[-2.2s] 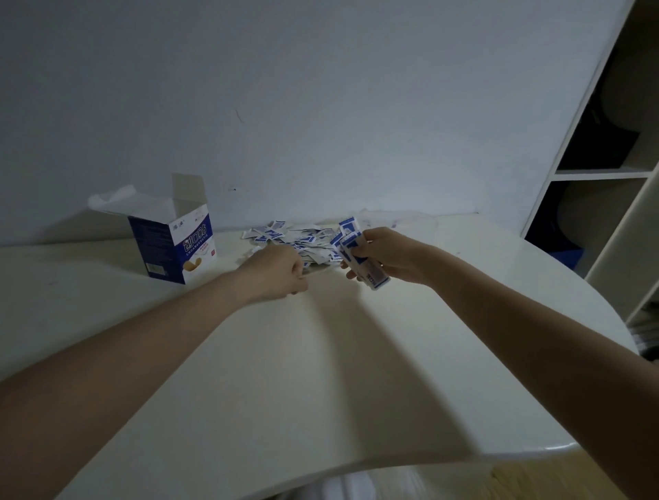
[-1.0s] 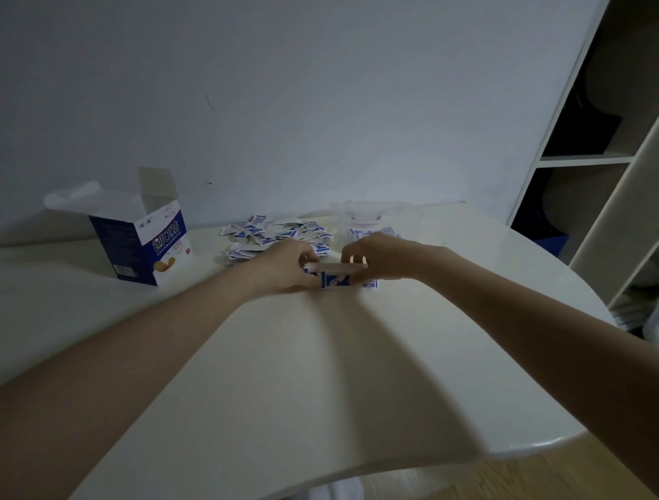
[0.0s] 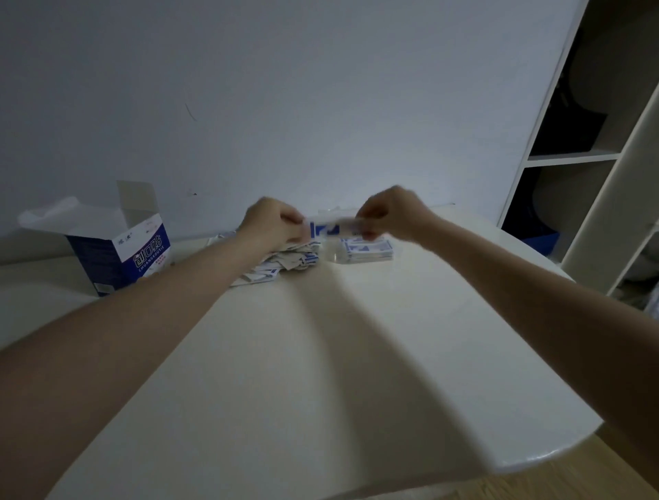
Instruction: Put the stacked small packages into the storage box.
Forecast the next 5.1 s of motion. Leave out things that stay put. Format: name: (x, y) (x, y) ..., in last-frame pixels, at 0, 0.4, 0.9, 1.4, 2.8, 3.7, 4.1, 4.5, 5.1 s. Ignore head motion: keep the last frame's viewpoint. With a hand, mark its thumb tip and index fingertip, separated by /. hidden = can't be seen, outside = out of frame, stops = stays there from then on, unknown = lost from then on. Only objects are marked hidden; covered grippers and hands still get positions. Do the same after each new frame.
stack of blue and white bandage packets: (335, 228) (362, 200) (364, 225) (365, 232) (360, 232) hidden hidden hidden hidden
stack of blue and white bandage packets: hidden hidden hidden hidden (274, 271) (296, 261) (313, 266) (343, 274) (331, 279)
left hand: (306, 230)/(306, 224) (339, 197)/(335, 197) (337, 216)/(338, 218) (356, 219)/(337, 227) (261, 276)/(274, 266) (282, 260)/(279, 260) (283, 262)/(281, 263) (287, 254)/(303, 243) (278, 270)/(279, 275)
right hand: (358, 225)/(358, 226) (381, 201)/(383, 201) (381, 217)/(382, 216) (379, 232)/(383, 230) (298, 258)/(291, 262) (302, 267)/(304, 262) (308, 253)/(319, 268) (342, 265)/(342, 269) (340, 277)/(332, 274)

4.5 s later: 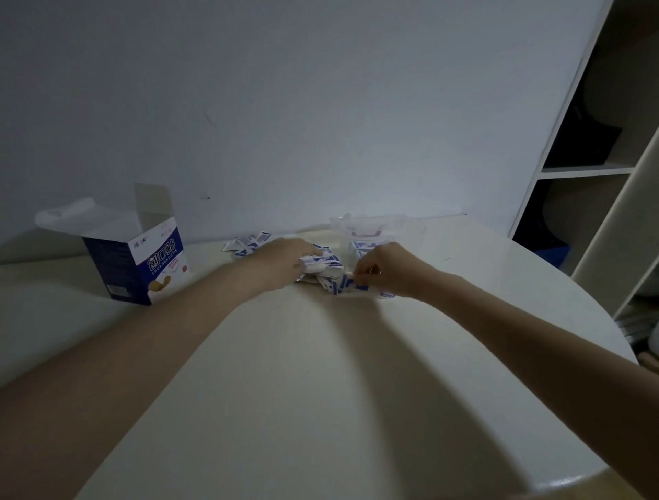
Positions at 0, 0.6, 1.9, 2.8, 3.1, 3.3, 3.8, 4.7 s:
stack of blue and white bandage packets: (357, 286) (345, 290) (323, 258) (344, 257) (332, 265) (341, 255) (365, 291) (364, 286)
left hand: (301, 262)/(317, 252) (292, 279)/(293, 284) (315, 268)/(304, 271) (303, 265)/(299, 255) (323, 270)/(333, 261) (327, 275)/(324, 264) (355, 300)/(355, 292) (334, 285)/(333, 290)
right hand: (358, 276)/(357, 279) (355, 288)/(346, 285) (319, 251)/(325, 256) (335, 250)/(335, 250) (327, 253)/(326, 251) (356, 246)/(343, 238) (366, 290)/(366, 288) (382, 284)/(381, 294)

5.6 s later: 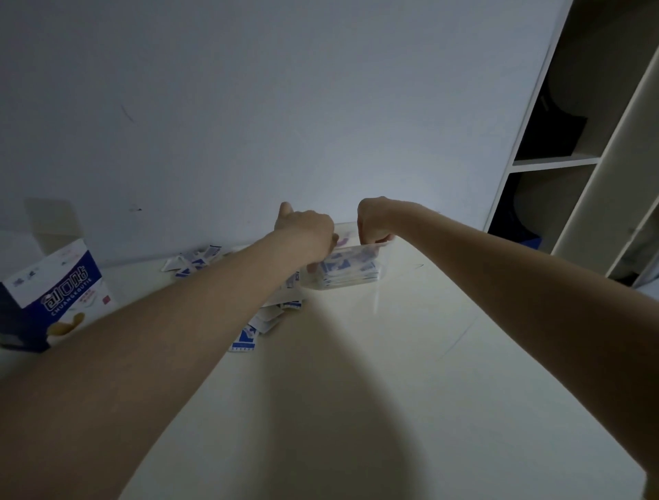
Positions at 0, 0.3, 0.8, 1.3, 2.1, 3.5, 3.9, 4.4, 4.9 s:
stack of blue and white bandage packets: hidden hidden hidden (278, 280) (299, 235) (294, 240) (291, 254) (311, 308) (318, 312)
left hand: (326, 234)/(317, 246) (327, 236)/(321, 244) (308, 201)/(301, 220) (238, 308)/(253, 302) (220, 264)/(214, 271) (258, 274)/(259, 278) (263, 291)/(263, 276) (305, 324)/(290, 317) (296, 304)/(298, 316)
right hand: (373, 246)/(374, 235) (367, 240)/(365, 244) (318, 214)/(314, 222) (273, 277)/(298, 300) (302, 242)/(296, 247) (297, 251)/(298, 255) (304, 248)/(296, 237) (329, 299)/(330, 301) (337, 303)/(340, 306)

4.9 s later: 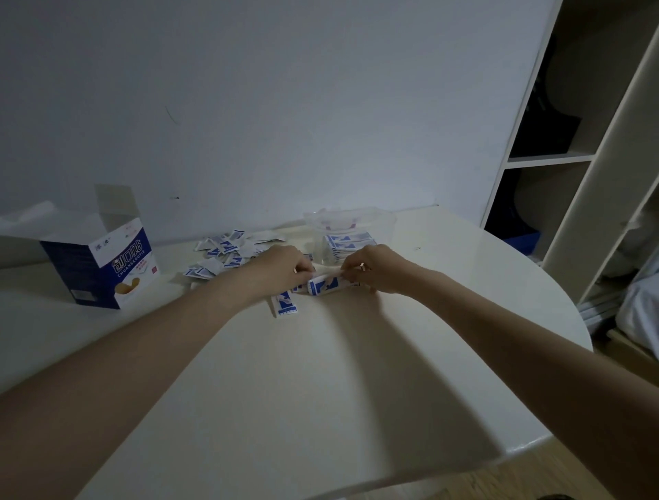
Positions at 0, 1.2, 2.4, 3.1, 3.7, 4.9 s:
stack of blue and white bandage packets: (328, 280) (348, 199) hidden hidden hidden (349, 240)
stack of blue and white bandage packets: hidden hidden hidden (311, 297) (309, 267) (256, 290)
left hand: (310, 273)/(312, 284) (322, 200)/(320, 202) (290, 239)/(302, 242) (268, 295)/(279, 284) (252, 277)/(247, 277) (243, 283)/(247, 277)
right hand: (344, 273)/(347, 276) (368, 193)/(368, 188) (312, 247)/(316, 244) (319, 279)/(291, 275) (308, 281)/(317, 277) (260, 289)/(262, 287)

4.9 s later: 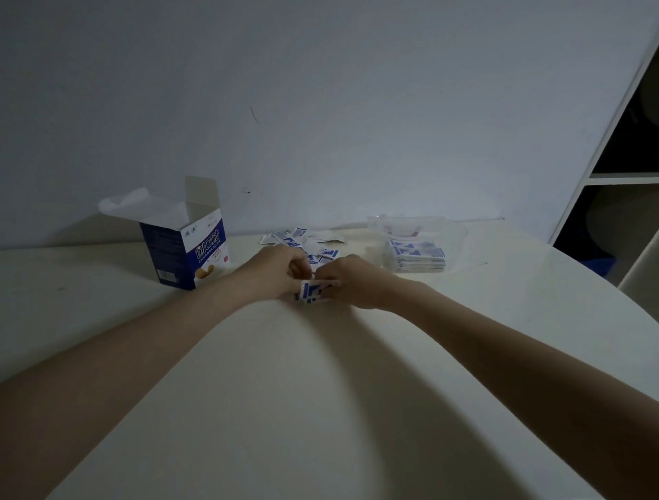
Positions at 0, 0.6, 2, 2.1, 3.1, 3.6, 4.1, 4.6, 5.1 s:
stack of blue and white bandage packets: (319, 290) (348, 286) (362, 275) (371, 262) (388, 288) (394, 251) (413, 231) (416, 243) (416, 243)
left hand: (307, 282)/(311, 275) (310, 260)/(298, 270) (324, 250)/(322, 243) (335, 233)/(328, 228) (365, 286)/(360, 289) (366, 248)/(368, 253) (386, 222)/(387, 217) (389, 224)/(387, 224) (369, 206)/(360, 217)
right hand: (323, 289)/(324, 287) (358, 281)/(360, 286) (366, 276)/(365, 280) (366, 261)/(369, 269) (411, 292)/(409, 285) (411, 251)/(411, 253) (432, 227)/(432, 218) (440, 229)/(432, 226) (384, 210)/(373, 212)

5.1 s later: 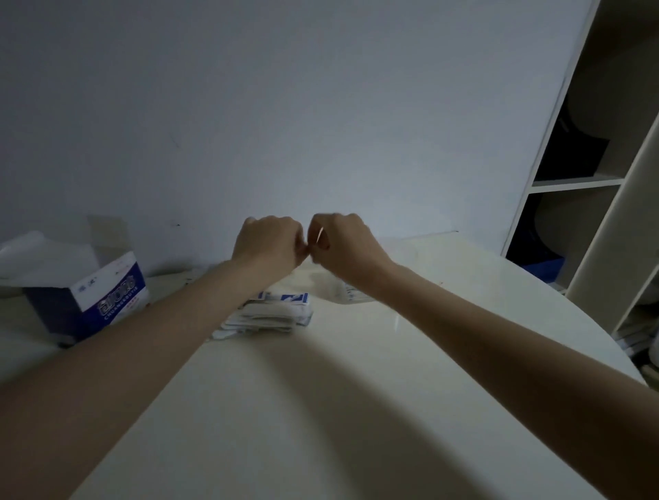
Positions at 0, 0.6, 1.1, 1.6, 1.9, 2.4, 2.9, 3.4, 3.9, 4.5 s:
stack of blue and white bandage packets: hidden (267, 324) (280, 318) (295, 319) (283, 316) (279, 286) (312, 304) (331, 295) (305, 332) (328, 333)
left hand: (306, 236)/(298, 248) (243, 335)/(249, 317) (238, 341)/(244, 329) (276, 336)/(276, 328) (264, 330)/(262, 323) (275, 310)/(271, 306) (288, 299)/(285, 286) (266, 320)/(264, 314) (301, 345)/(301, 331) (298, 339)/(300, 329)
right hand: (321, 241)/(309, 243) (279, 330)/(277, 316) (290, 319)/(297, 316) (302, 296)/(294, 311) (315, 298)/(321, 292) (286, 279)/(275, 289) (308, 305)/(312, 296) (325, 291)/(343, 294) (317, 332)/(318, 320) (359, 328)/(354, 332)

